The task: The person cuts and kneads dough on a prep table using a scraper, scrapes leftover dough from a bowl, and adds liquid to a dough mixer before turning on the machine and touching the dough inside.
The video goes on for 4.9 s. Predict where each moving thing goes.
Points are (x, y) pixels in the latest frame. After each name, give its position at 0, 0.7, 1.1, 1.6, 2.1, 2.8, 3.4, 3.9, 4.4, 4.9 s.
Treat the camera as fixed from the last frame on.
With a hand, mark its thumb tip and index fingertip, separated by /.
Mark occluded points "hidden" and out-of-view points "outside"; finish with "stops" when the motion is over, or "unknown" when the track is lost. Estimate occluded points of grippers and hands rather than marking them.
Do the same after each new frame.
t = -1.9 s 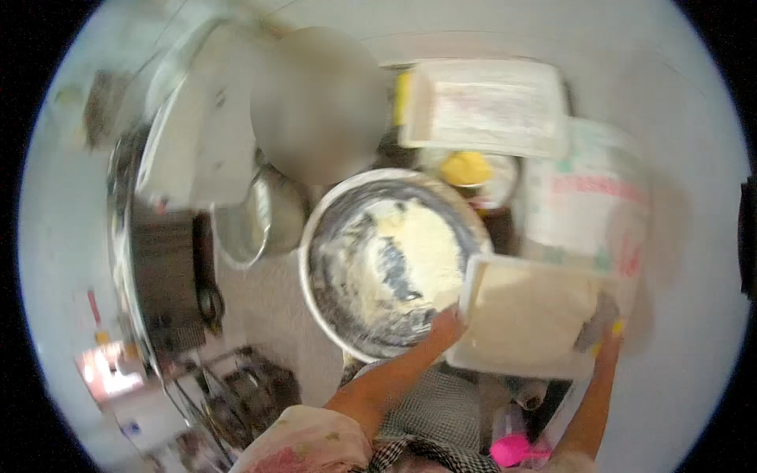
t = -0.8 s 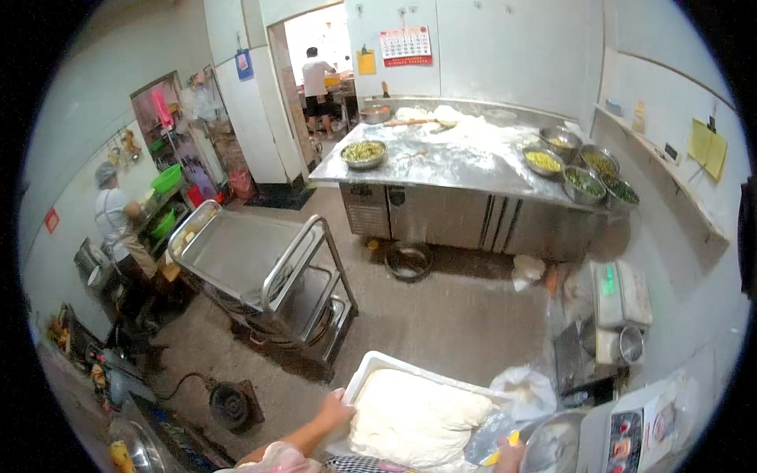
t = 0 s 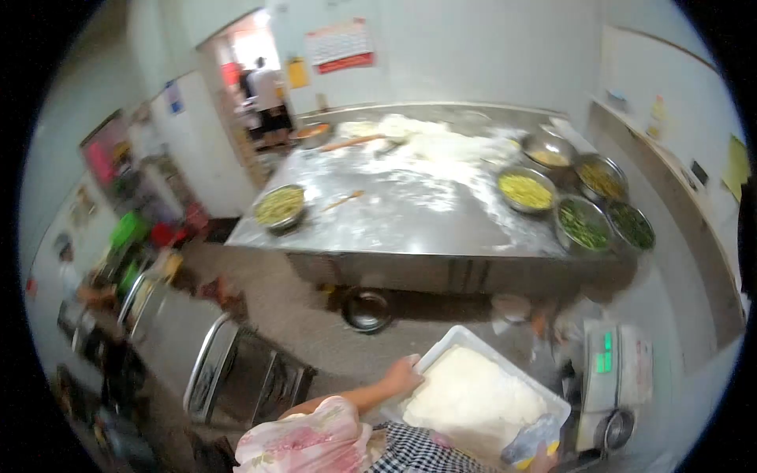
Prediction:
white rectangular plastic tub: (479, 404) (543, 368) (625, 357) (640, 359) (640, 359) (640, 359) (640, 359) (639, 360) (629, 380) (582, 379)
metal dough scraper with yellow handle: (532, 442) (569, 416) (639, 402) (653, 401) (658, 388) (630, 396) (656, 400) (648, 408) (648, 405) (627, 402)
main mass of dough: (473, 402) (549, 357) (629, 349) (643, 353) (643, 354) (643, 354) (643, 354) (644, 354) (633, 370) (589, 365)
left hand: (419, 374)/(418, 364) (537, 304)/(537, 300) (627, 302)/(626, 299) (643, 313)/(641, 306) (594, 303)/(595, 296) (577, 309)/(577, 306) (648, 360)/(664, 355) (662, 309)/(666, 302) (635, 325)/(632, 322) (576, 324)/(576, 319)
right hand: (543, 431)/(544, 429) (574, 421)/(568, 424) (642, 407)/(639, 410) (659, 402)/(656, 406) (665, 391)/(664, 395) (635, 401)/(633, 404) (659, 405)/(658, 409) (655, 411)/(651, 415) (659, 402)/(654, 401) (641, 395)/(635, 400)

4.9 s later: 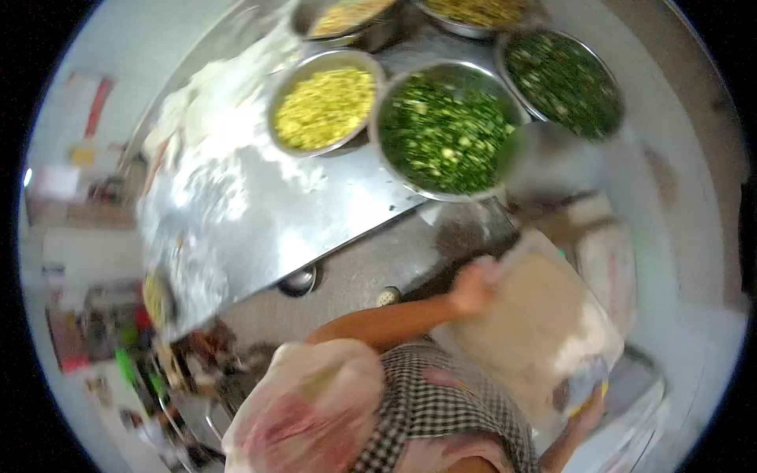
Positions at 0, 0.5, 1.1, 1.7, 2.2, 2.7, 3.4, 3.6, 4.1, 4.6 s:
white rectangular plastic tub: (530, 331) (317, 269) (249, 246) stops
metal dough scraper with yellow handle: (585, 385) (376, 308) (282, 222) (335, 258) (238, 197) (217, 219) (234, 220) (235, 225) (204, 180) (183, 146)
main mass of dough: (530, 331) (307, 276) (247, 246) (247, 247) (213, 256) (204, 264) (215, 259) (223, 255) (190, 252) (200, 234)
left hand: (493, 285)/(493, 268) (219, 260)/(215, 255) (191, 261)/(190, 260) (206, 297)/(200, 286) (226, 285)/(193, 253) (209, 303)/(186, 280) (203, 287)/(178, 262) (213, 272)/(186, 254) (171, 262)/(153, 234) (160, 185)/(162, 182)
right hand: (603, 384)/(599, 375) (392, 302)/(389, 301) (289, 225)/(296, 224) (359, 254)/(356, 248) (232, 192)/(243, 178) (215, 215)/(215, 205) (230, 219)/(235, 204) (232, 228)/(238, 215) (178, 233)/(181, 215) (178, 142)/(182, 133)

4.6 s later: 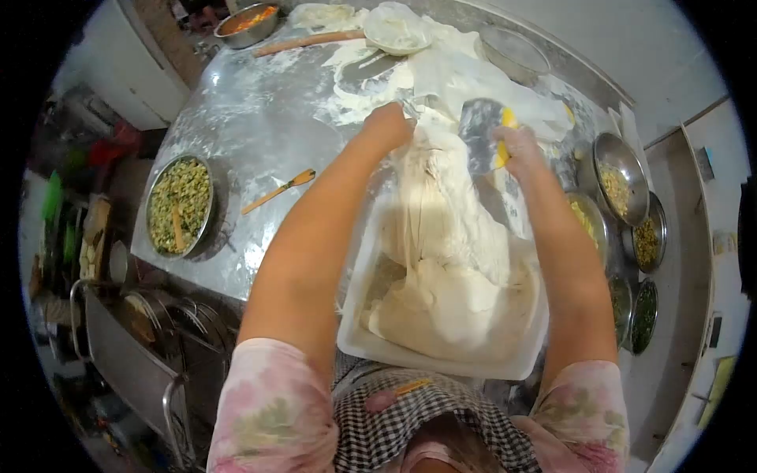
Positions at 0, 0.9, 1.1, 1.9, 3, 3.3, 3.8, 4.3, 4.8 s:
white rectangular plastic tub: (445, 286) (445, 286) (445, 286) (445, 286) (457, 294) (474, 323) (541, 418) (583, 428) (583, 422)
metal dough scraper with yellow handle: (486, 135) (432, 182) (458, 155) (496, 170) (536, 319) (540, 357) (539, 460) (566, 463) outside
main mass of dough: (447, 254) (443, 257) (446, 262) (446, 262) (458, 293) (483, 324) (553, 416) (588, 427) (590, 424)
large dough piece: hidden (433, 153) (439, 133) (436, 146) stops
left hand: (417, 121)/(400, 109) (426, 136)/(421, 144) (412, 111)/(415, 117) (433, 173)/(415, 185) (376, 256)/(372, 250) (404, 276)/(400, 266) (560, 380)/(559, 376) (608, 394)/(607, 390) (618, 380)/(623, 370)
right hand: (494, 128)/(499, 124) (446, 188)/(440, 178) (472, 158)/(476, 152) (507, 180)/(510, 174) (553, 311)/(550, 309) (551, 359)/(544, 363) (545, 465)/(541, 463) (567, 468)/(562, 469) outside

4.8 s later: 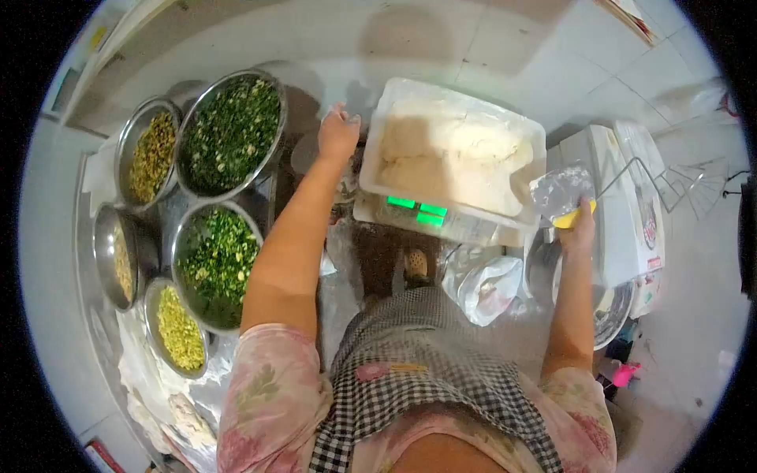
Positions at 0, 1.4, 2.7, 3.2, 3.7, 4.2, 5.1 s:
metal dough scraper with yellow handle: (562, 196) (455, 129) (505, 129) (543, 256) (525, 295) (249, 378) (305, 309)
main mass of dough: (453, 156) (464, 144) (456, 166) stops
medium dough piece: hidden (419, 140) (483, 96) (539, 194) (518, 239) (266, 285) (209, 419)
left hand: (355, 119)/(340, 105) (433, 114)/(421, 108) (492, 73)/(479, 32) (199, 269)/(185, 222) (244, 412)/(239, 401) (307, 424)/(297, 416) (277, 370)/(275, 363)
right hand: (583, 196)/(573, 191) (459, 123)/(458, 121) (508, 104)/(496, 95) (561, 232)/(549, 210) (539, 281)/(528, 266) (255, 391)/(244, 365) (318, 322)/(322, 311)

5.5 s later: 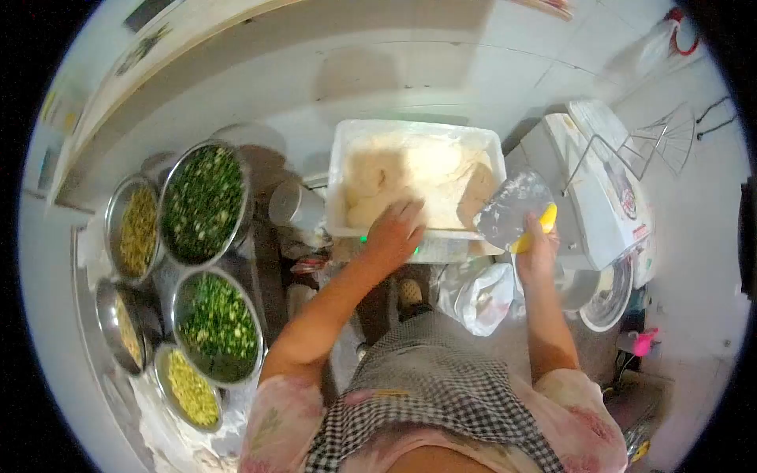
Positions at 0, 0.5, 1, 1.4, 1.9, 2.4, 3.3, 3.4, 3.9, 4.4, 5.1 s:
metal dough scraper with yellow handle: (517, 213) (525, 168) (435, 130) (409, 139) (451, 148) (403, 253) outside outside outside outside outside
main mass of dough: (414, 183) (422, 174) (403, 172) (411, 172) (414, 191) stops
medium dough piece: hidden hidden hidden (394, 156) (433, 136) (528, 114) (282, 423) (256, 462) outside outside outside
left hand: (418, 228)/(418, 204) (412, 175)/(409, 159) (359, 159)/(344, 142) (387, 156)/(378, 135) (438, 129)/(421, 95) (570, 96)/(574, 45) (315, 450)/(283, 444) outside/(255, 472) outside outside outside
right hand: (528, 217)/(534, 212) (527, 185)/(529, 182) (442, 144)/(442, 139) (418, 155)/(418, 150) (452, 141)/(438, 134) (555, 106)/(537, 84) (305, 422)/(293, 407) (265, 466)/(254, 456) outside/(268, 472) (275, 469)/(270, 463) outside

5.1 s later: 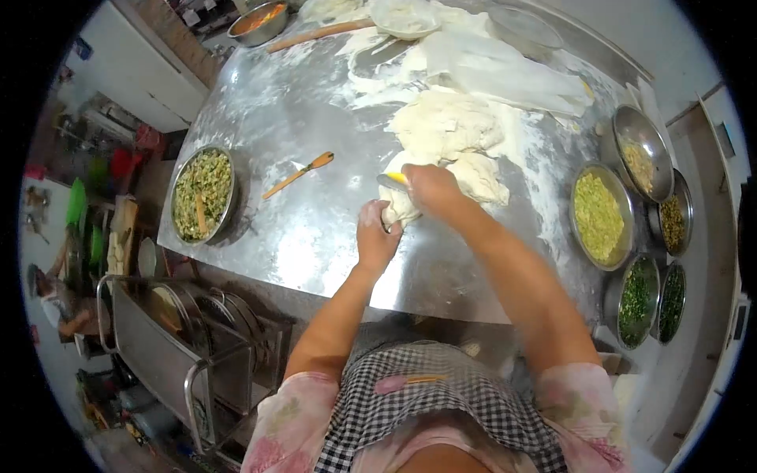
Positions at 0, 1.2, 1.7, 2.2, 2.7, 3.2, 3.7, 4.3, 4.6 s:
white rectangular plastic tub: (627, 396) (627, 396) (627, 396) (627, 396) (627, 396) (603, 422) (580, 421) outside outside
metal dough scraper with yellow handle: (395, 183) (508, 284) (541, 306) (526, 280) (511, 255) stops
main mass of dough: (607, 417) (607, 417) (607, 417) (607, 417) (607, 417) (604, 421) (584, 426) outside outside
small dough piece: (396, 210) (504, 286) (572, 371) hidden hidden hidden hidden hidden hidden
left hand: (395, 222)/(385, 205) (500, 290)/(501, 276) (560, 344)/(573, 323) (550, 293)/(562, 287) (605, 387)/(612, 384) (633, 376)/(631, 370) (627, 383)/(625, 377) outside outside
right hand: (415, 185)/(412, 178) (523, 292)/(524, 279) (579, 371)/(583, 358) unknown

